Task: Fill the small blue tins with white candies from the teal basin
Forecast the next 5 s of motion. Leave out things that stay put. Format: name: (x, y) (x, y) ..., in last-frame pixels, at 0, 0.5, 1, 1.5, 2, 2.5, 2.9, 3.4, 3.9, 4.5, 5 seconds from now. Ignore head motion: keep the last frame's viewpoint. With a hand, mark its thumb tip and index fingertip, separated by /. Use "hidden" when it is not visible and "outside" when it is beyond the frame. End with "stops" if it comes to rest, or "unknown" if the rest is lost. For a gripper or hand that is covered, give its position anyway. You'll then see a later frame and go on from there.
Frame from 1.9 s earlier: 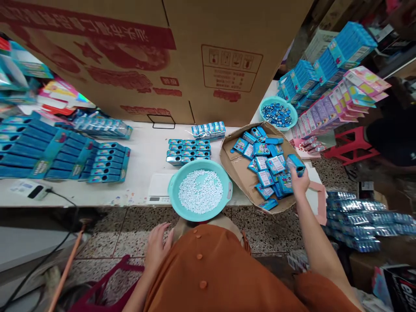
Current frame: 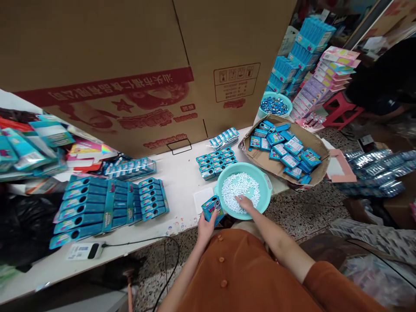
small blue tin: (212, 209) (211, 211) (224, 199) (238, 197) (239, 194) (242, 194) (241, 191) (242, 193) (242, 193) stops
left hand: (216, 210)/(213, 208) (212, 212)/(211, 209) (228, 205)/(222, 199) (239, 202)/(235, 193) (241, 199)/(237, 191) (244, 198)/(240, 189) (243, 196)/(239, 188) (246, 196)/(241, 188) (246, 197)/(240, 189) stops

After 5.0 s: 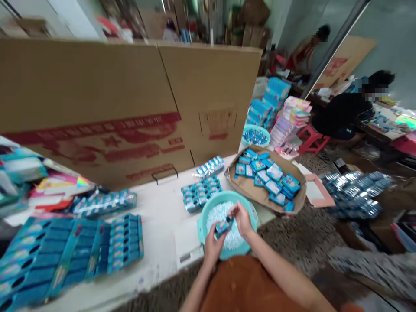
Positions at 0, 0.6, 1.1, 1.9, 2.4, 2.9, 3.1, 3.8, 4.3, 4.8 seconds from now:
small blue tin: (223, 227) hidden hidden (201, 248) (205, 244) (206, 244) (208, 241) (221, 236) (223, 231) (225, 230)
right hand: (239, 204)/(233, 214) (224, 194)/(222, 190) (231, 207)/(224, 213) (212, 225)/(212, 222) (219, 243)/(226, 244) unknown

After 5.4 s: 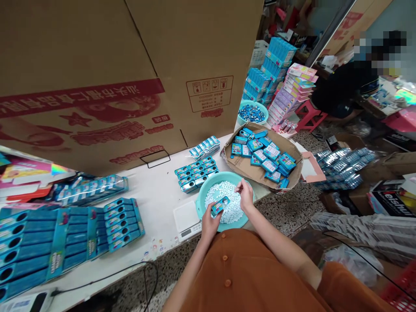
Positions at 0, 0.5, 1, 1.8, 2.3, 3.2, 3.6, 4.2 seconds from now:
small blue tin: (220, 206) (195, 207) (187, 196) (191, 191) stops
cardboard tray of blue tins: (263, 156) (263, 156) (263, 156) (263, 156) (258, 159) (260, 165) (259, 163) (261, 160)
left hand: (222, 211)/(218, 203) (198, 211)/(191, 206) (188, 199)/(185, 194) (190, 198)/(181, 198) (207, 187)/(199, 186) (223, 165)/(222, 166) (225, 165)/(225, 165) (238, 163)/(244, 155)
right hand: (243, 179)/(239, 188) (245, 184)/(243, 191) (243, 189)/(241, 196) (251, 182)/(248, 189) (296, 166)/(307, 166) (311, 169)/(309, 174) (304, 171)/(301, 178) (299, 170)/(296, 173)

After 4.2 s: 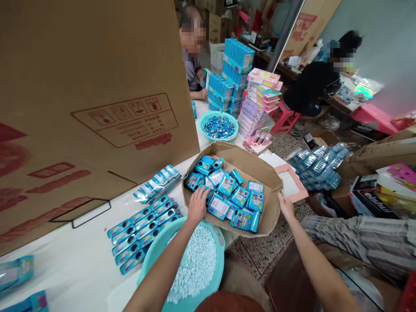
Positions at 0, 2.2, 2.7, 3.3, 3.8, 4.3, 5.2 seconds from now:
cardboard tray of blue tins: (234, 189) (232, 199) stops
left hand: (202, 203)/(209, 190) outside outside outside outside outside/(153, 310) outside/(157, 307)
right hand: (279, 194)/(276, 196) (182, 279)/(186, 275) (180, 261)/(181, 265) (174, 269)/(174, 276) (170, 279)/(170, 294) (161, 286)/(161, 299) (161, 288)/(158, 305)

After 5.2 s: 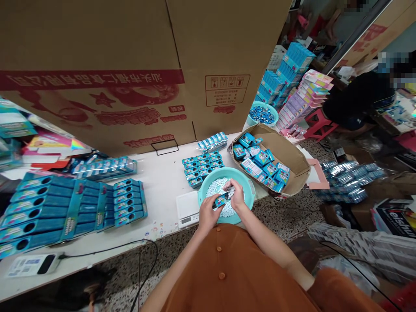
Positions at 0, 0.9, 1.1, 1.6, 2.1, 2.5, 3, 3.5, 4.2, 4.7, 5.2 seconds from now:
small blue tin: (221, 200) (218, 199) (220, 199) (214, 203) (202, 214) (205, 209) (203, 209) (210, 207) (218, 205) stops
left hand: (223, 204)/(221, 194) (222, 202)/(217, 194) (224, 203)/(219, 195) (217, 207)/(213, 200) (206, 216)/(200, 211) (208, 212)/(203, 206) (207, 212)/(202, 206) (213, 210)/(209, 203) (220, 209)/(217, 199) (222, 207)/(219, 198) (224, 207)/(220, 198)
right hand: (232, 179)/(229, 187) (230, 177)/(227, 184) (227, 180)/(225, 186) (229, 192)/(231, 196) (216, 198)/(214, 196) (216, 211)/(217, 212) unknown

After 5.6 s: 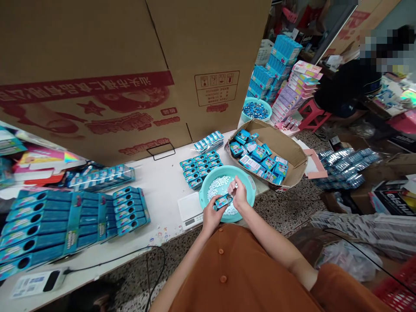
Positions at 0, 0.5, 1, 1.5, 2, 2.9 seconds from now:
small blue tin: (223, 202) (225, 200) (220, 201) (204, 198) (169, 178) (174, 169)
left hand: (227, 205)/(222, 197) (228, 204)/(223, 196) (223, 203)/(220, 196) (207, 199)/(202, 194) (172, 178)/(165, 177) (174, 174)/(165, 165)
right hand: (236, 176)/(235, 188) (244, 174)/(244, 185) (248, 181)/(248, 189) (244, 186)/(244, 190) (243, 188)/(244, 192) (240, 191)/(240, 196)

